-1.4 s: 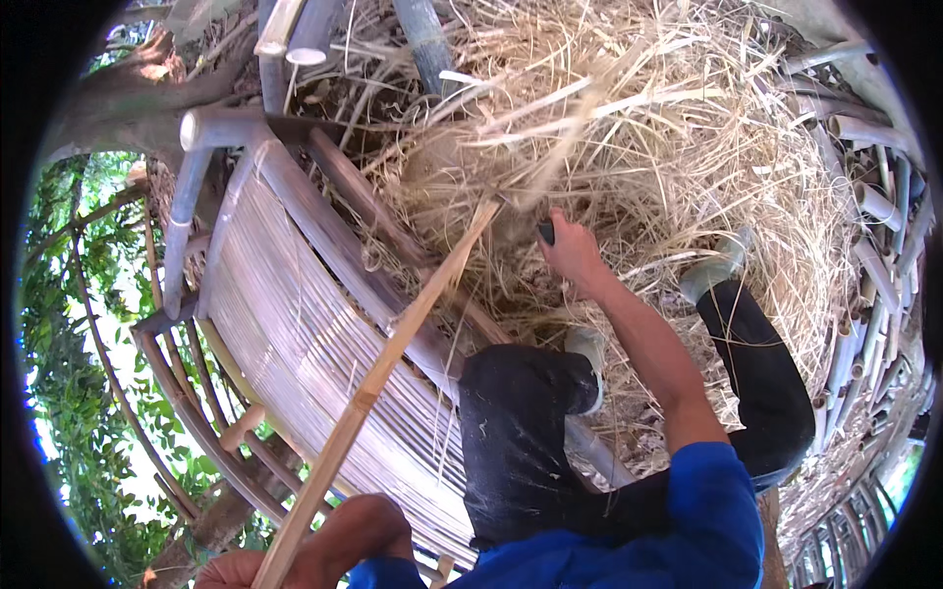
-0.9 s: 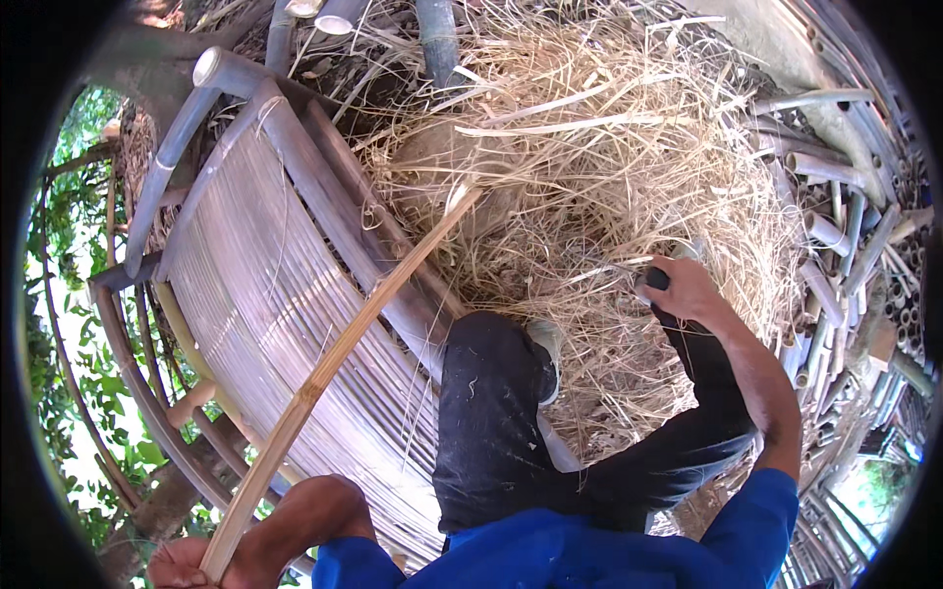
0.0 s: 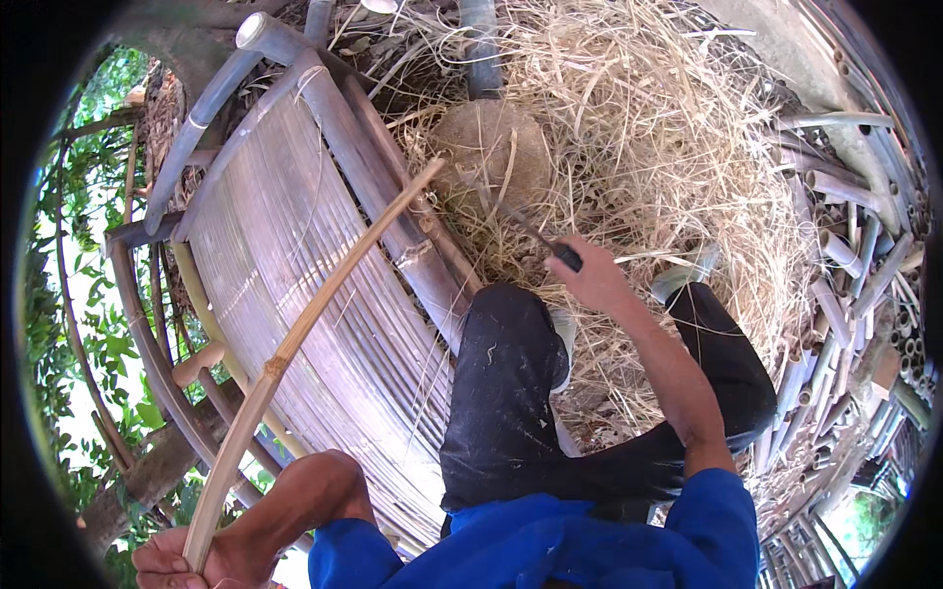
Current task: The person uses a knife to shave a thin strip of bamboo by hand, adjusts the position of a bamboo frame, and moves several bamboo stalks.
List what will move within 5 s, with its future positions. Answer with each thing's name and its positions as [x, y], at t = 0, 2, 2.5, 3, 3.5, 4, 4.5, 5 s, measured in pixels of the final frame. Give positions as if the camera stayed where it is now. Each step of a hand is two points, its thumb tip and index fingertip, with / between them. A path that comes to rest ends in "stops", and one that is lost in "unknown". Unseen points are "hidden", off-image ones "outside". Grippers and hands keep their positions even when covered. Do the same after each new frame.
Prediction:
long knife with black handle: [528, 230] [514, 183] [497, 158] [483, 150] [523, 168] [340, 379] [473, 247] [564, 240]
long thin shaved bamboo strip: [276, 368] hidden [386, 351] [364, 354] [313, 360] [373, 442] [359, 398] [322, 398]
right hand: [552, 259]/[563, 245] [516, 211]/[535, 198] [523, 215]/[543, 204] [523, 217]/[542, 205] [548, 254]/[561, 238] [493, 408]/[495, 385] [506, 295]/[515, 281] [565, 242]/[571, 230]

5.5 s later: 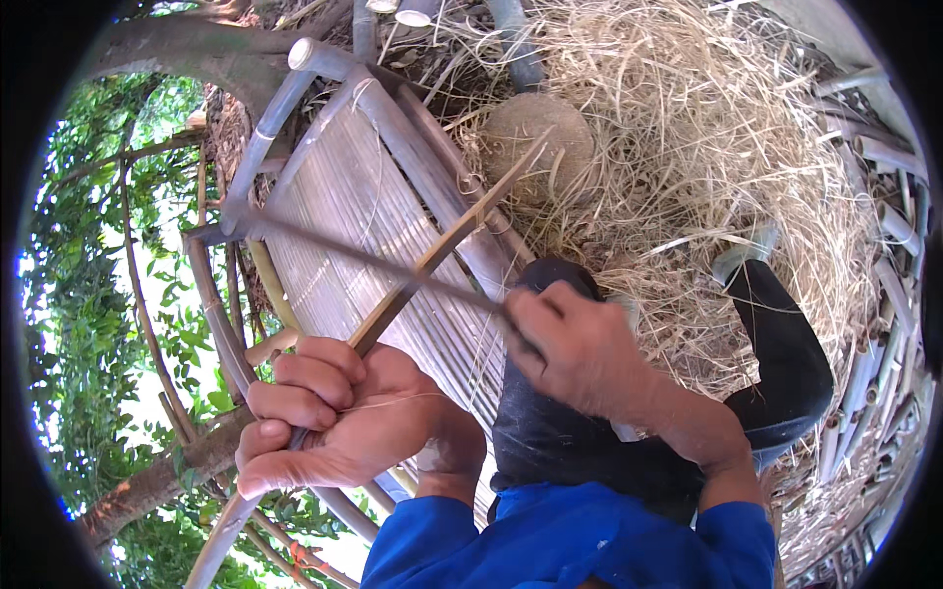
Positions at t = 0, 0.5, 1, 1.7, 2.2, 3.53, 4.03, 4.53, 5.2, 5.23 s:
long knife with black handle: [390, 271] [511, 218] [561, 160] [561, 198] [382, 339] [447, 241] [465, 215] [601, 222] [654, 156] [664, 149]
long thin shaved bamboo strip: [371, 330] [371, 305] [368, 271] [367, 341] [374, 368] [369, 310] [362, 319] [352, 319] [322, 298] [317, 300]
left hand: [242, 501]/[274, 421] [220, 485]/[269, 421] [187, 444]/[238, 403] [247, 530]/[276, 467] [272, 549]/[293, 482] [209, 484]/[241, 435] [191, 480]/[233, 450] [187, 466]/[228, 439] [168, 404]/[201, 389] [166, 402]/[195, 390]
right hand: [520, 321]/[530, 299] [536, 263]/[543, 242] [580, 185]/[588, 174] [582, 249]/[600, 239] [510, 361]/[517, 342] [555, 255]/[562, 247] [548, 262]/[554, 253] [612, 239]/[617, 227] [651, 217]/[669, 202] [651, 215]/[671, 197]

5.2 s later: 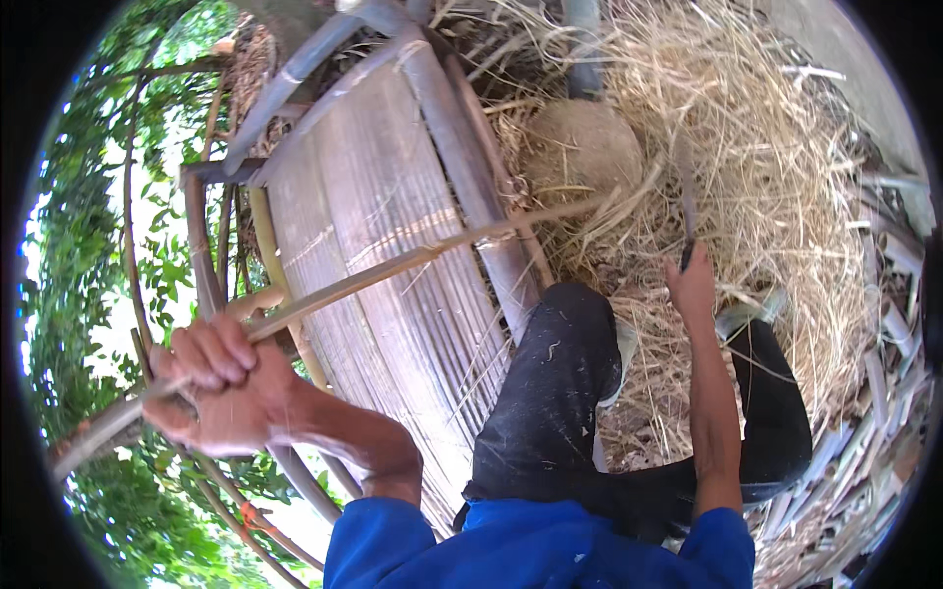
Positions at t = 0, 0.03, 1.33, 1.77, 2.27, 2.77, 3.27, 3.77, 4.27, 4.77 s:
long knife with black handle: [687, 199] [700, 195] [645, 215] stops
long thin shaved bamboo strip: [324, 297] [319, 299] [467, 249] [462, 252] [245, 436] [201, 461] [270, 436] [360, 420] [365, 414] [359, 420]
left hand: [142, 400]/[179, 391] [139, 397]/[173, 390] [424, 337]/[381, 299] [260, 271]/[291, 269] unknown
right hand: [668, 257]/[688, 245] [669, 255]/[692, 242] [703, 480]/[716, 471] [725, 505]/[740, 501] [701, 445]/[728, 437] [635, 352]/[656, 320] [617, 315]/[631, 300] [605, 292]/[620, 272] [600, 290]/[615, 273] [475, 310]/[484, 291]

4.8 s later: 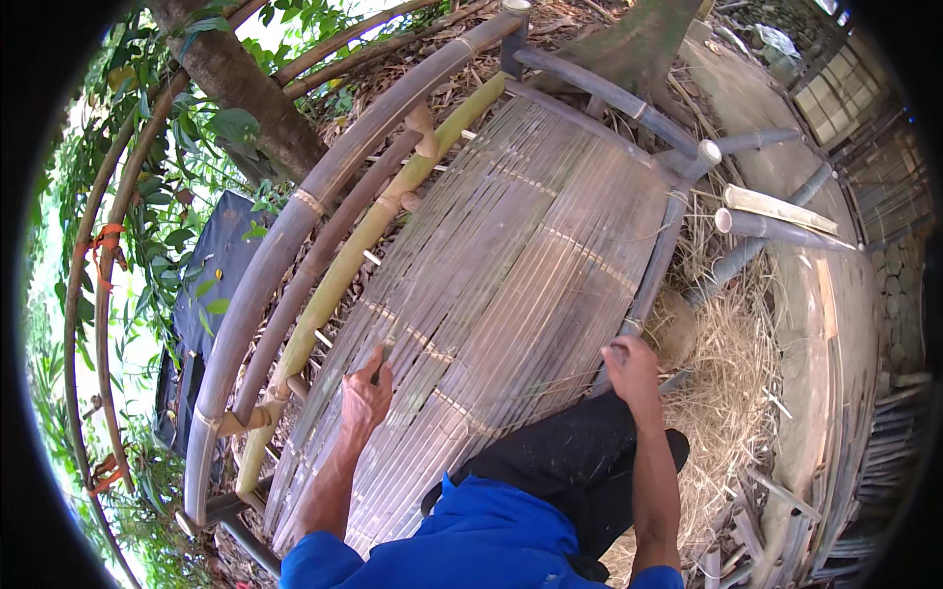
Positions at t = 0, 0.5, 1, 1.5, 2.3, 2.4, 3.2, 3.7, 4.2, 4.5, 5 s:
long thin shaved bamboo strip: [398, 315] [398, 335] [389, 313] [359, 300] hidden hidden hidden hidden hidden hidden hidden
left hand: [384, 365]/[378, 344] [384, 388]/[378, 365] [378, 358]/[373, 338] [354, 306]/[349, 304] [394, 334]/[377, 318] [419, 348]/[406, 333] [719, 495]/[697, 486] outside/[597, 578] [530, 585]/[510, 577] outside [380, 445]/[328, 430]
right hand: [606, 349]/[616, 345] [498, 341]/[517, 304] [491, 348]/[500, 316] [503, 344]/[507, 320] [687, 373]/[690, 366] [691, 373]/[693, 366] [750, 425]/[750, 415] [694, 424]/[691, 408] [666, 303]/[667, 279] [626, 288]/[632, 277] [538, 205]/[538, 179]

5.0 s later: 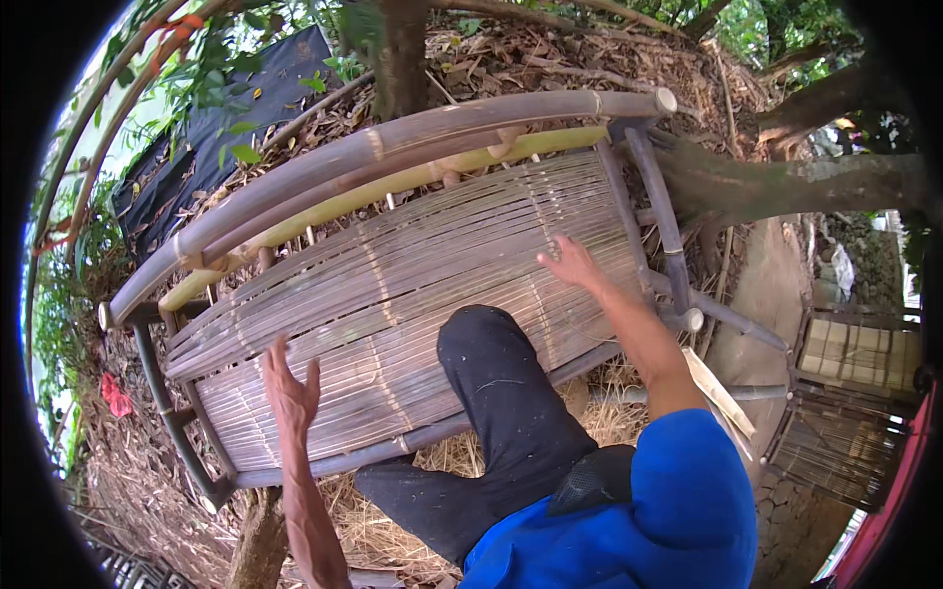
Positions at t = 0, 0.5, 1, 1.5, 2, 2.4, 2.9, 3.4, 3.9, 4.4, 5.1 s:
left hand: [312, 363]/[281, 332] [506, 136]/[506, 83] [520, 132]/[500, 98] [469, 199]/[480, 146] [250, 397]/[229, 396] [212, 356]/[190, 361] [213, 342]/[186, 346] [208, 362]/[187, 368] [211, 361]/[191, 365] [217, 366]/[198, 367] [220, 363]/[200, 365]
right hand: [540, 260]/[557, 237] [550, 172]/[559, 158] [570, 171]/[571, 177] [487, 223]/[486, 197] [398, 240]/[390, 220] [291, 319]/[278, 298] [286, 311]/[268, 299] [285, 341]/[292, 325] [276, 339]/[295, 324] [272, 353]/[290, 334] [268, 334]/[269, 324]

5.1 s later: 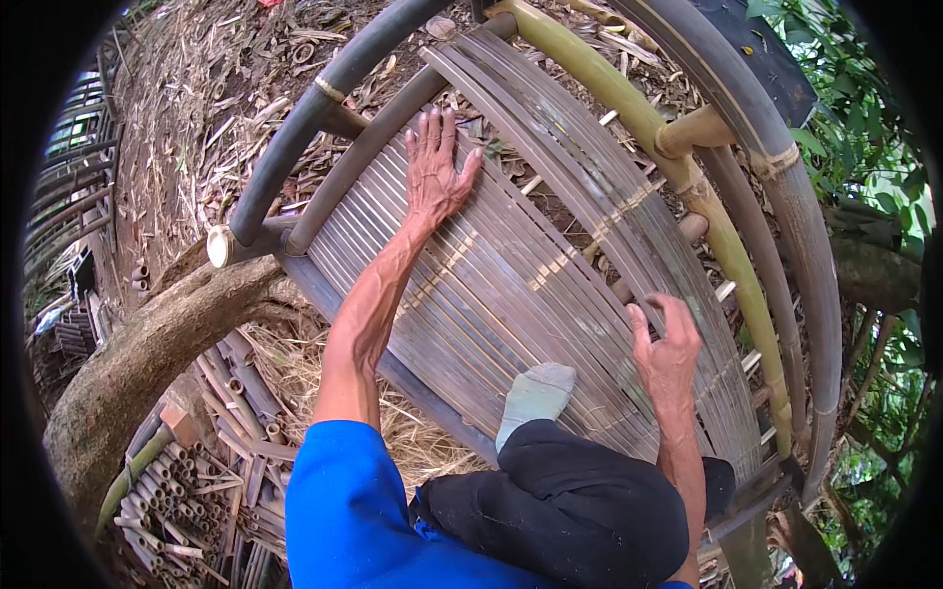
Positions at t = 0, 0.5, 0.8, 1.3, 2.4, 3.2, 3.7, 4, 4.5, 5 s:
weathered bamboo slat: [597, 233] [587, 239] [592, 242] [590, 236] [592, 238] [605, 250] [607, 262] [602, 254] [586, 237] [586, 237]
weathered bamboo slat: hidden hidden hidden hidden [626, 203] [626, 203] [626, 203] [626, 203] [626, 207] [607, 222]
left hand: [480, 152]/[453, 110] [476, 138]/[427, 90] [480, 130]/[454, 89] [474, 128]/[450, 88] [494, 142]/[470, 108] [491, 129]/[476, 93] [492, 141]/[474, 106] [490, 138]/[472, 102] [503, 127]/[470, 75] [503, 111]/[476, 69]
right hand: [634, 310]/[647, 305] [615, 282]/[629, 275] [620, 280]/[626, 270] [605, 265]/[617, 275] [614, 253]/[621, 270] [622, 290]/[643, 299] [622, 303]/[646, 317] [620, 294]/[637, 300] [650, 256]/[668, 242] [624, 258]/[640, 266]

